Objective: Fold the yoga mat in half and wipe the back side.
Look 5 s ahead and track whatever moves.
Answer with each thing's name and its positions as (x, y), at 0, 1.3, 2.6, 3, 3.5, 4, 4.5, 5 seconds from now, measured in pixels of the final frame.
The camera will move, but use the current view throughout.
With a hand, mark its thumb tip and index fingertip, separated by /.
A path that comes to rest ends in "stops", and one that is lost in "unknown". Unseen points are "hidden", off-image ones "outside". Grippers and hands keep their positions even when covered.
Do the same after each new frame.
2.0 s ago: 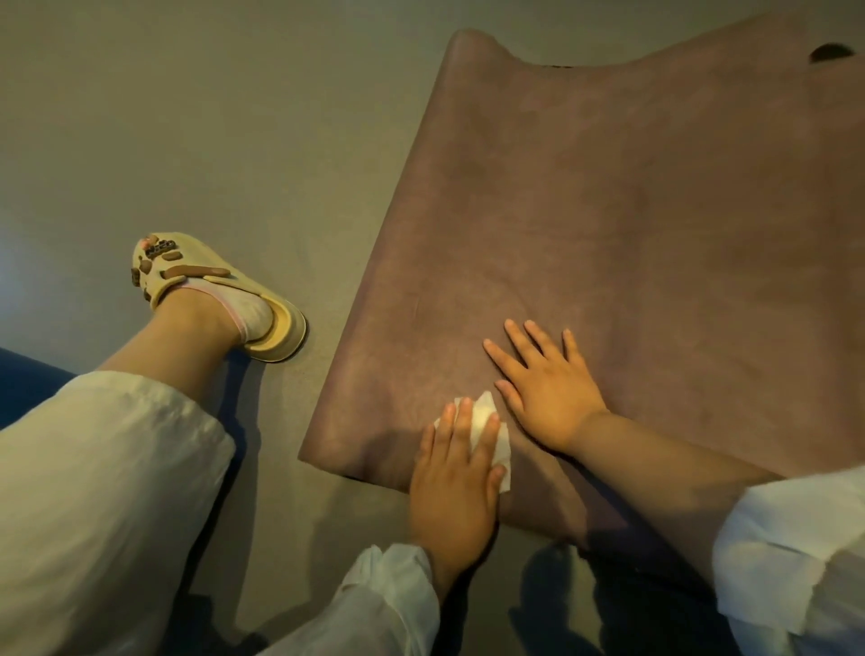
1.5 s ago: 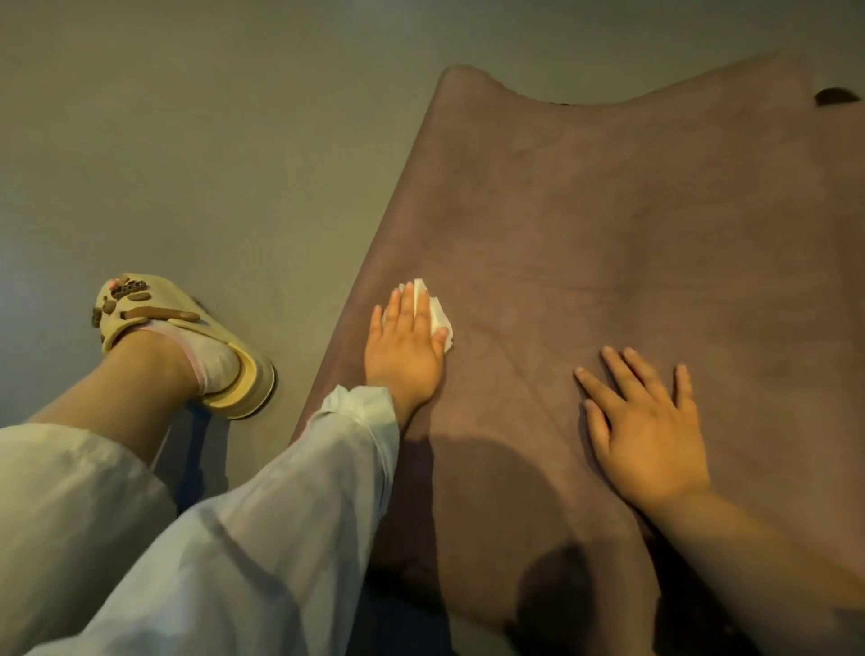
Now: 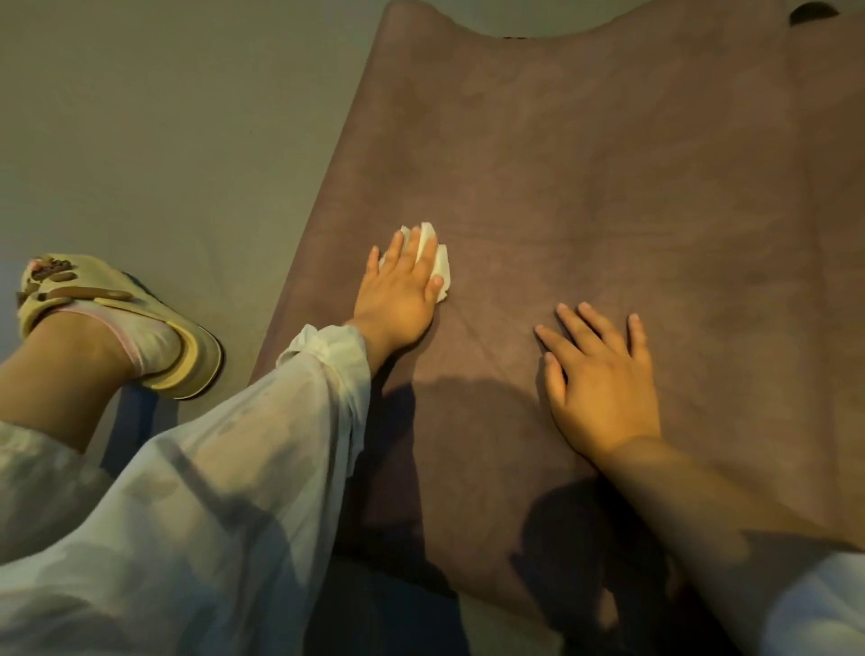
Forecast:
white wet wipe: (424, 257) (365, 429) (519, 371) (617, 401) (399, 266) (608, 320) (596, 270) (377, 212)
left hand: (435, 276)/(431, 233) (371, 451)/(351, 393) (525, 393)/(513, 345) (625, 428)/(629, 364) (409, 278)/(380, 241) (621, 341)/(601, 286) (603, 287)/(587, 236) (387, 225)/(358, 196)
right hand: (549, 354)/(544, 330) (548, 352)/(542, 322) (688, 427)/(688, 382) (691, 429)/(687, 381) (685, 425)/(686, 380) stops

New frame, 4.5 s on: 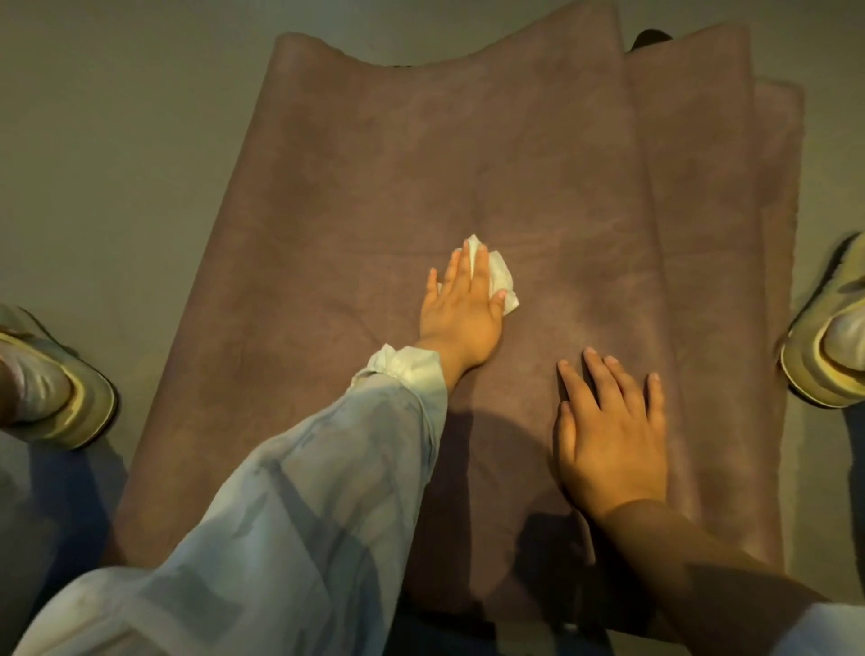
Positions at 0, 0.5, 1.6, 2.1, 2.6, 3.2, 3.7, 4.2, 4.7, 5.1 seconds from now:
white wet wipe: (488, 273) (280, 237) (503, 239) (303, 228) (491, 456) (524, 368) (506, 186) (549, 271) (567, 603) (582, 320)
left hand: (494, 288)/(476, 243) (291, 249)/(260, 223) (498, 252)/(515, 213) (312, 240)/(296, 210) (492, 477)/(512, 429) (529, 387)/(538, 332) (515, 201)/(507, 164) (544, 294)/(567, 248) (547, 622)/(578, 589) (578, 342)/(597, 294)
right hand: (567, 403)/(568, 367) (566, 401)/(571, 367) (565, 400)/(570, 368) (568, 404)/(569, 370) (563, 407)/(564, 366) (657, 377)/(648, 329) stops

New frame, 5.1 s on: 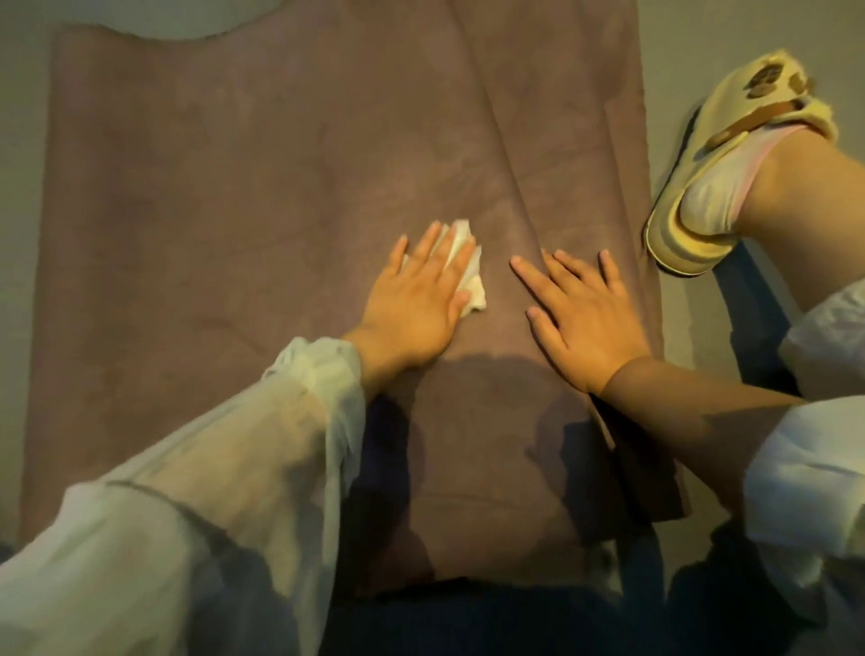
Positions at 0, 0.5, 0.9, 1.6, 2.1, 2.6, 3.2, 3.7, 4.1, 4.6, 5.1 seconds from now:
white wet wipe: (458, 264) (365, 111) (502, 254) (566, 389) (484, 159) (465, 136) (569, 355) (543, 443) (353, 383) (133, 338) (52, 393)
mauve yoga mat: (349, 264) (349, 264) (349, 264) (349, 264) (349, 264) (349, 264) (349, 264) (349, 264) (362, 305) (357, 304) (402, 277)
left hand: (459, 287)/(465, 233) (381, 121)/(356, 90) (504, 279)/(508, 221) (575, 422)/(575, 362) (498, 175)/(487, 127) (483, 149)/(466, 108) (583, 386)/(593, 332) (567, 480)/(555, 406) (354, 393)/(353, 362) (178, 336)/(192, 356) (73, 411)/(65, 410)
right hand: (531, 305)/(518, 256) (532, 310)/(529, 252) (546, 303)/(544, 260) (618, 334)/(612, 289) (614, 339)/(614, 290) (612, 342)/(612, 287) (616, 337)/(612, 287) (575, 338)/(565, 310) (475, 369)/(499, 314) (173, 438)/(171, 325) (191, 549)/(179, 451)

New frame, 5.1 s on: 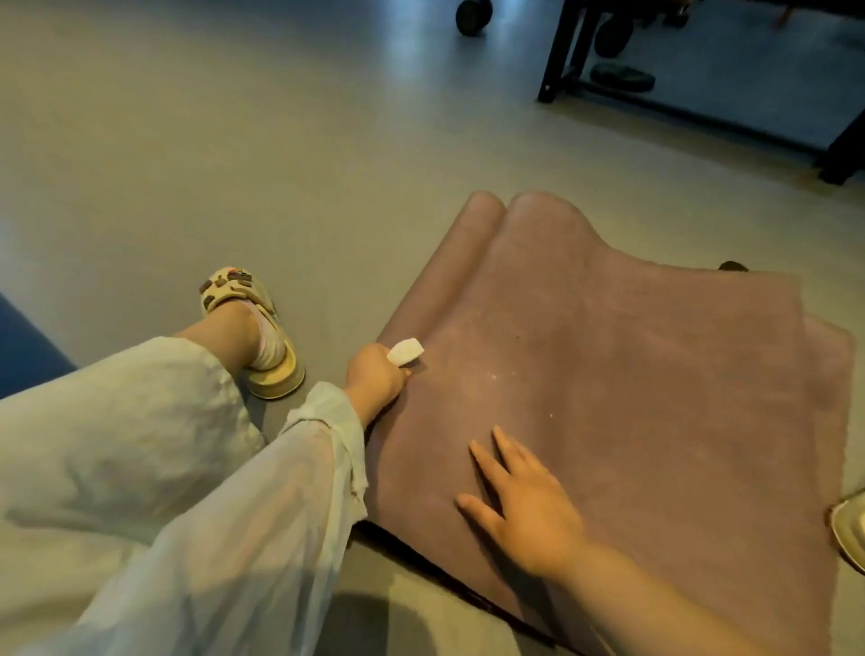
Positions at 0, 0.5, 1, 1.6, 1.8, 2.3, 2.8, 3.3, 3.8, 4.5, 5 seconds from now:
white wet wipe: (404, 353) (474, 376) (530, 343) (473, 330) (488, 302) (431, 375) (496, 318) (507, 388) (450, 390) (436, 364) (374, 484)
mauve yoga mat: (595, 426) (589, 406) stops
left hand: (409, 370)/(395, 365) (486, 362)/(495, 372) (460, 420)/(455, 368) (447, 448)/(446, 401) (446, 442)/(444, 402) (424, 435)/(418, 399) (425, 433)/(423, 411) (423, 435)/(422, 418) (416, 418)/(424, 413) (392, 410)/(389, 375) (388, 424)/(387, 387)
right hand: (457, 494)/(468, 432) (476, 403)/(509, 350) (542, 342)/(544, 345) (455, 351)/(455, 314) (470, 319)/(474, 291) (428, 401)/(409, 368) (473, 338)/(480, 305) (496, 409)/(493, 374) (429, 412)/(428, 370) (405, 378)/(404, 369) (342, 522)/(328, 480)

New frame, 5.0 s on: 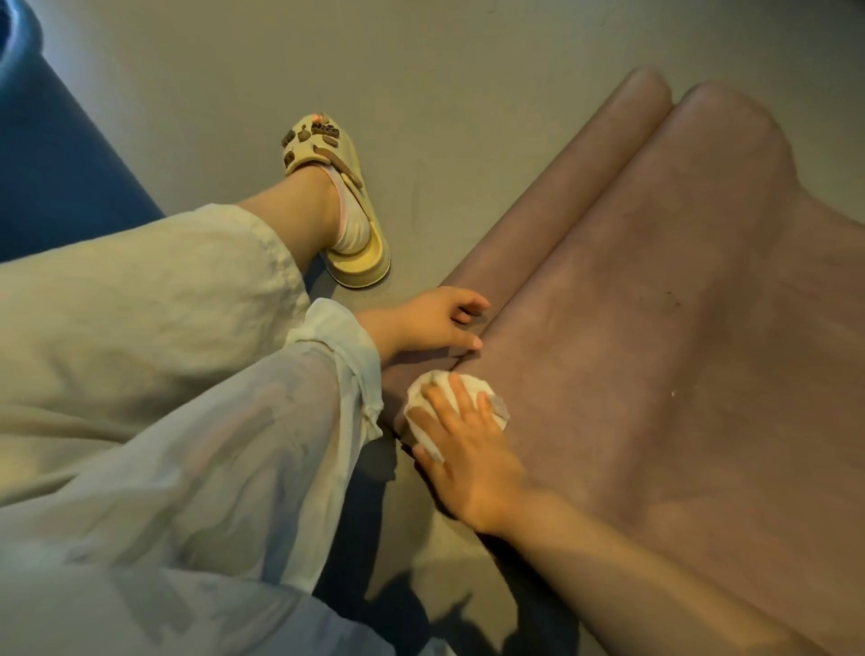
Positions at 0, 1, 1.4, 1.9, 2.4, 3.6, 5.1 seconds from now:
white wet wipe: (453, 410) (578, 351) (523, 479) (630, 321) (671, 287) (683, 376) (639, 397)
left hand: (477, 347)/(481, 305) (470, 358)/(477, 310) (523, 356)/(550, 306) (531, 381)/(535, 355) (531, 377)/(536, 352) (609, 404)/(599, 379) (599, 374)/(590, 339)
right hand: (415, 440)/(404, 392) (529, 370)/(544, 325) (492, 526)/(474, 465) (595, 335)/(596, 295) (623, 297)/(637, 262) (639, 366)/(669, 338) (598, 395)/(609, 356)

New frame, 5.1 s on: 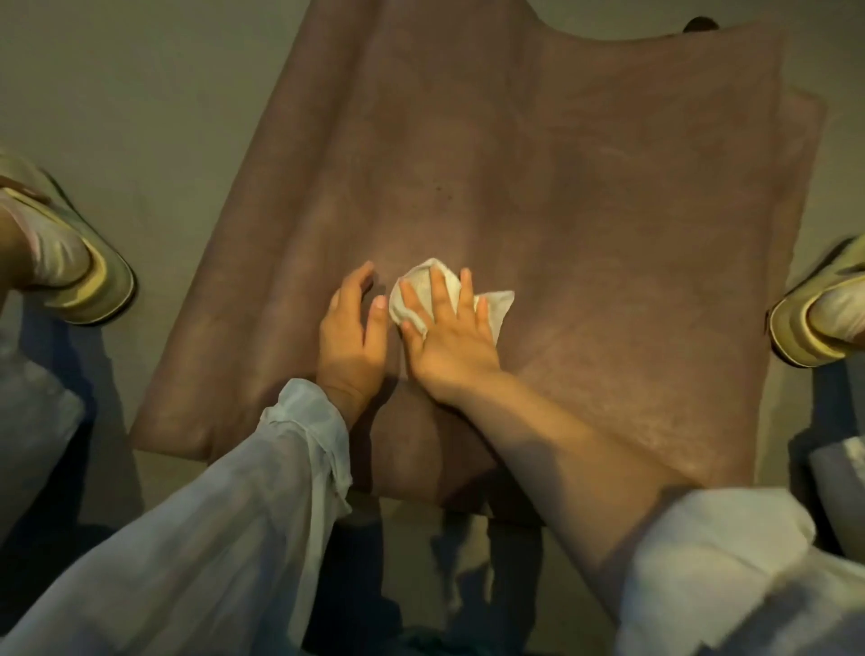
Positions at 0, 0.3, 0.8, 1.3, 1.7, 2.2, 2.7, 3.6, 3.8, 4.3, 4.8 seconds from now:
white wet wipe: (443, 299) (420, 323) (517, 443) (594, 293) (591, 192) (524, 247) (532, 134) (503, 455) (524, 415) (652, 218) (620, 356)
left hand: (380, 298)/(370, 265) (363, 284)/(356, 257) (437, 315)/(441, 275) (488, 349)/(495, 323) (494, 351)/(496, 326) (494, 353)/(491, 329) (494, 354)/(493, 328) (482, 332)/(475, 298) (477, 333)/(475, 307) (471, 344)/(480, 320) (477, 342)/(480, 314)
right hand: (403, 316)/(403, 272) (376, 350)/(367, 296) (470, 462)/(488, 400) (557, 305)/(560, 259) (554, 202)/(556, 173) (489, 267)/(489, 222) (500, 130)/(504, 111) (471, 507)/(459, 451) (489, 460)/(475, 405) (614, 224)/(620, 191) (574, 365)/(585, 316)

